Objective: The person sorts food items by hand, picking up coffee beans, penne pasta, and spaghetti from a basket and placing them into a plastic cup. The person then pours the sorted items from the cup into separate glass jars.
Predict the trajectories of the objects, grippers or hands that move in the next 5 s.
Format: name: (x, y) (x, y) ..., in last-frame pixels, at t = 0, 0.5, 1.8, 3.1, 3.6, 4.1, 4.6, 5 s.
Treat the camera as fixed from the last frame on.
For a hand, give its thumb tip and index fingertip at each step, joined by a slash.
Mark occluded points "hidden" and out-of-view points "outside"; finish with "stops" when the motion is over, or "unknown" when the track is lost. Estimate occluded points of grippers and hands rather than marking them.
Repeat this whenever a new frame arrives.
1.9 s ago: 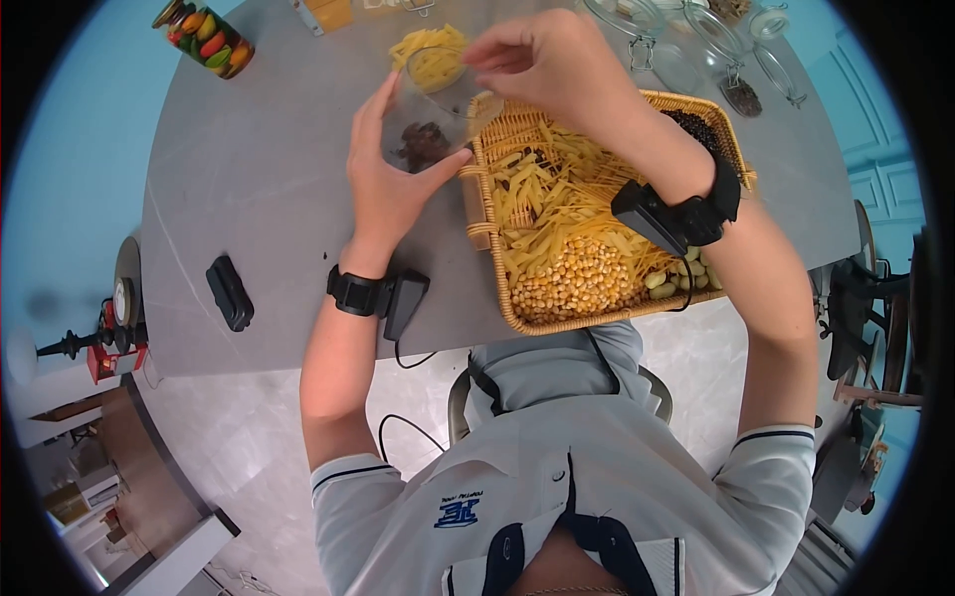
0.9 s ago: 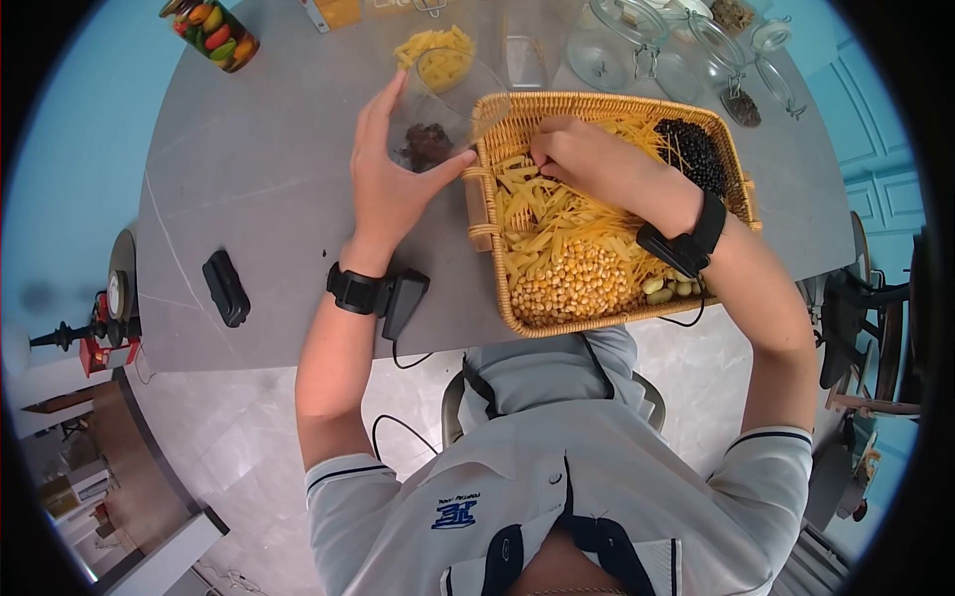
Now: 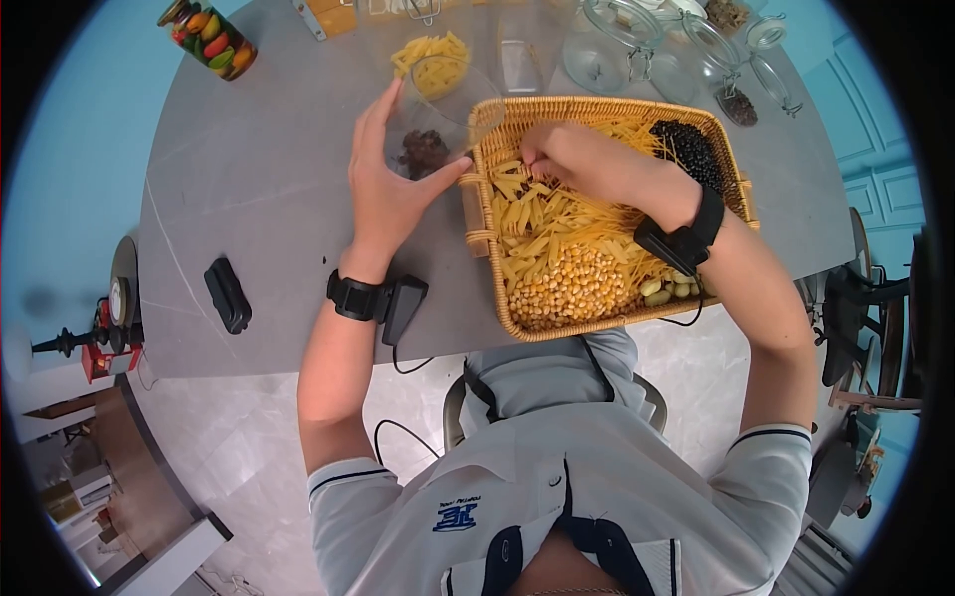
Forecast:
right hand: (537, 162)/(535, 152) (466, 106)/(459, 96) (533, 183)/(521, 173) (529, 185)/(526, 177) (477, 87)/(468, 70) (526, 154)/(523, 143) (515, 168)/(515, 151) (528, 159)/(518, 144)

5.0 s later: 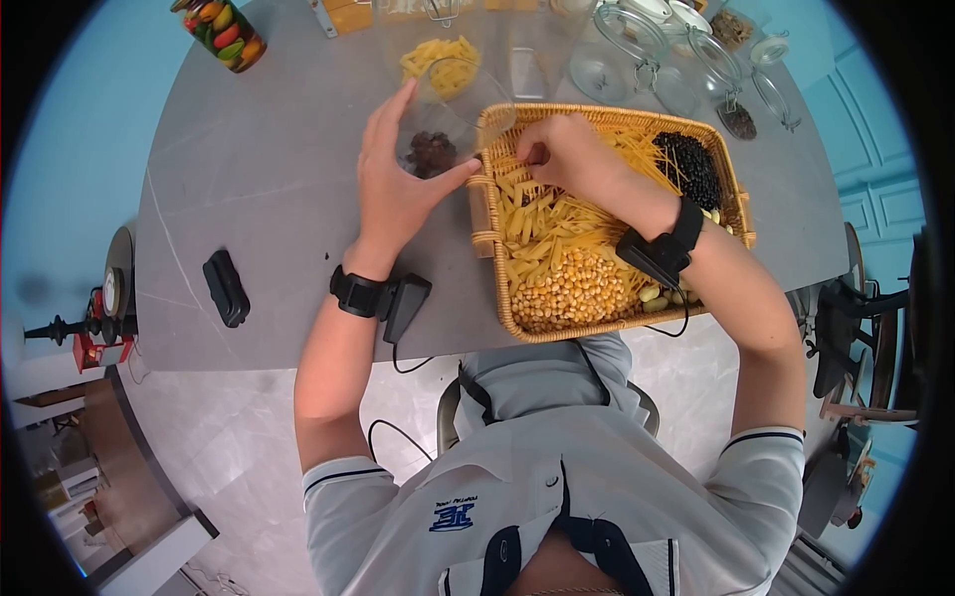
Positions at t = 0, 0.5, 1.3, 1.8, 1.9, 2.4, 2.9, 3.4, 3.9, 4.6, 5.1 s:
right hand: (534, 165)/(524, 149) (480, 102)/(466, 81) (550, 179)/(548, 169) (546, 165)/(549, 152) (542, 133)/(543, 122) (532, 139)/(529, 128) (510, 196)/(500, 183) (516, 203)/(506, 182) (509, 195)/(502, 183) (511, 93)/(504, 80) (531, 202)/(533, 189)

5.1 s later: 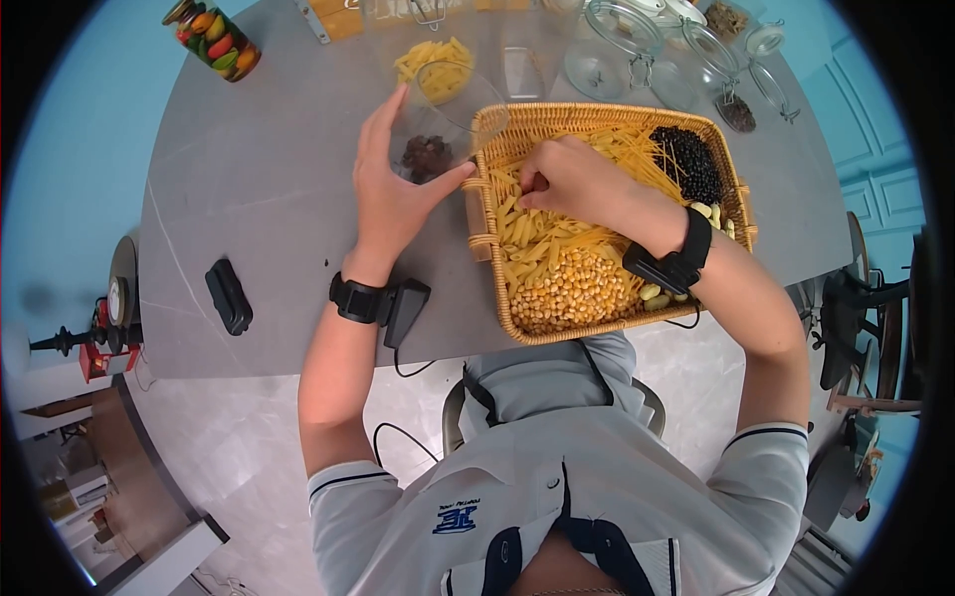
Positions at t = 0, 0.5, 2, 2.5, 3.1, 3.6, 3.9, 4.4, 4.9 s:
clear plastic cup with coffee beans: (443, 128) (443, 129) (443, 129) (444, 130) (443, 130) (442, 131) (443, 130) (429, 130) (829, 85)
left hand: (463, 166)/(404, 87) (465, 166)/(406, 87) (465, 166)/(406, 87) (464, 165)/(404, 86) (464, 165)/(405, 87) (466, 165)/(405, 85) (465, 165)/(402, 87) (477, 182)/(353, 92) (449, 152)/(417, 97)
right hand: (528, 202)/(529, 189) (536, 200)/(531, 192) (560, 159)/(555, 152) (558, 163)/(554, 158) (556, 157)/(555, 145) (521, 99)/(518, 90) (513, 95)/(513, 85) (438, 210)/(462, 61) (815, 84)/(843, 62)

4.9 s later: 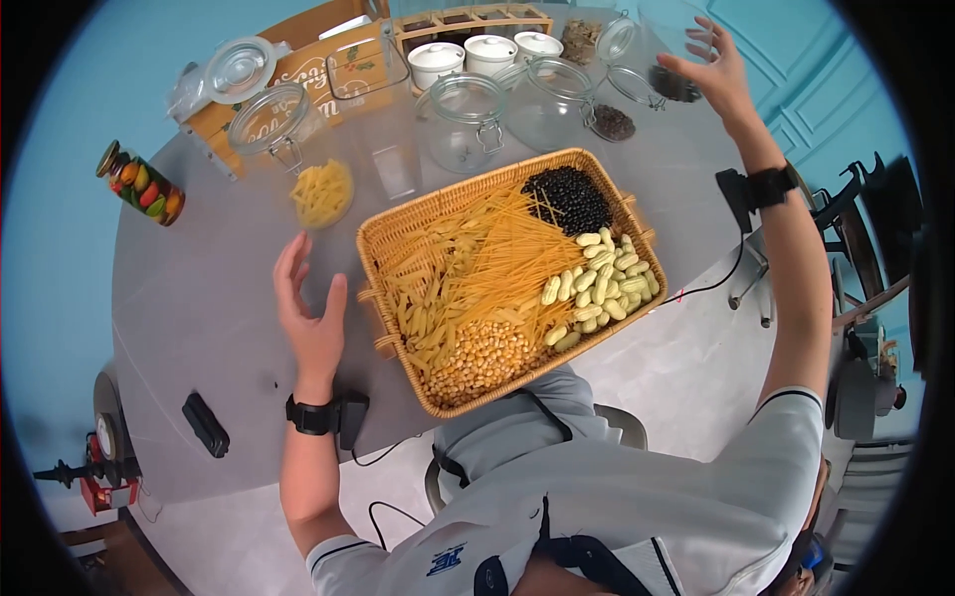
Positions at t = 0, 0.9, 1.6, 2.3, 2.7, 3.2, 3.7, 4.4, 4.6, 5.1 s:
nearly empty clear plastic cup: hidden hidden (667, 36) (287, 247) (297, 258) (294, 267) (305, 265) stops
left hand: (338, 275)/(299, 237) (341, 278)/(305, 239) (348, 276)/(324, 238) (348, 275)/(249, 209) (337, 277)/(248, 236) (338, 285)/(253, 241) (345, 286)/(266, 239) (346, 287)/(269, 239) stops
right hand: (663, 61)/(688, 19) (687, 88)/(664, 38) (672, 58)/(675, 5) (407, 283)/(387, 239) (415, 328)/(406, 323) (415, 331)/(405, 329) (415, 337)/(407, 322) (420, 338)/(419, 329) (415, 337)/(413, 332) (412, 339)/(409, 332)

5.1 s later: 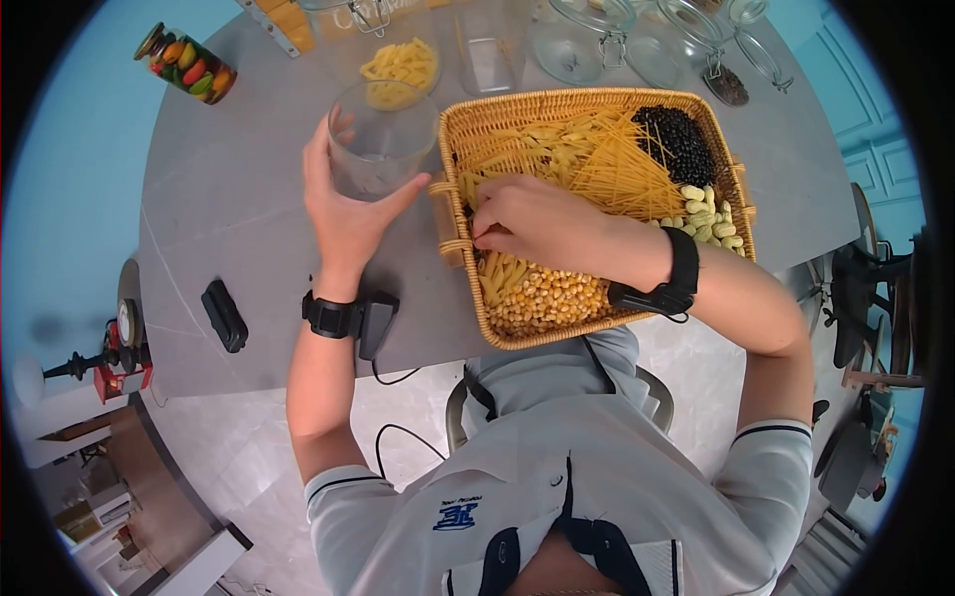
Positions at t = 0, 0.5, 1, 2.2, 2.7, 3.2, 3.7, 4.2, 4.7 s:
right hand: (485, 250)/(482, 241) (489, 256)/(486, 243) (486, 197)/(476, 184) (491, 202)/(488, 199) (456, 119)/(459, 109) (456, 98)/(446, 87) (477, 186)/(469, 172) (476, 185)/(470, 173) (481, 217)/(469, 199)

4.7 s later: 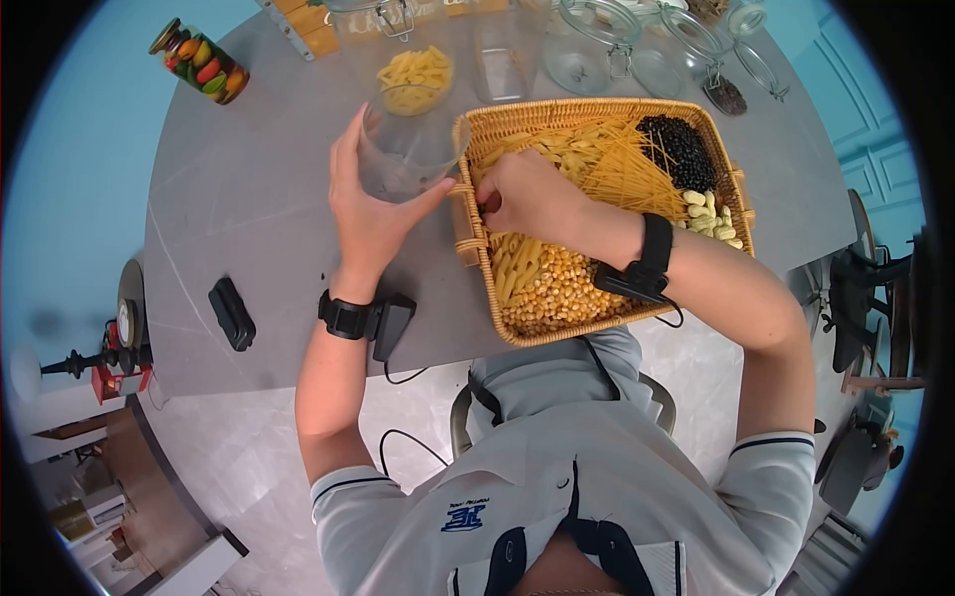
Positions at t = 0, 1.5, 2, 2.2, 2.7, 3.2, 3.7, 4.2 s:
right hand: (494, 219)/(482, 202) (485, 125)/(488, 116) (494, 126)/(488, 116) (547, 184)/(536, 176) (545, 197)/(529, 190) (546, 202)/(542, 193) (538, 190)/(538, 185) (541, 202)/(533, 194)

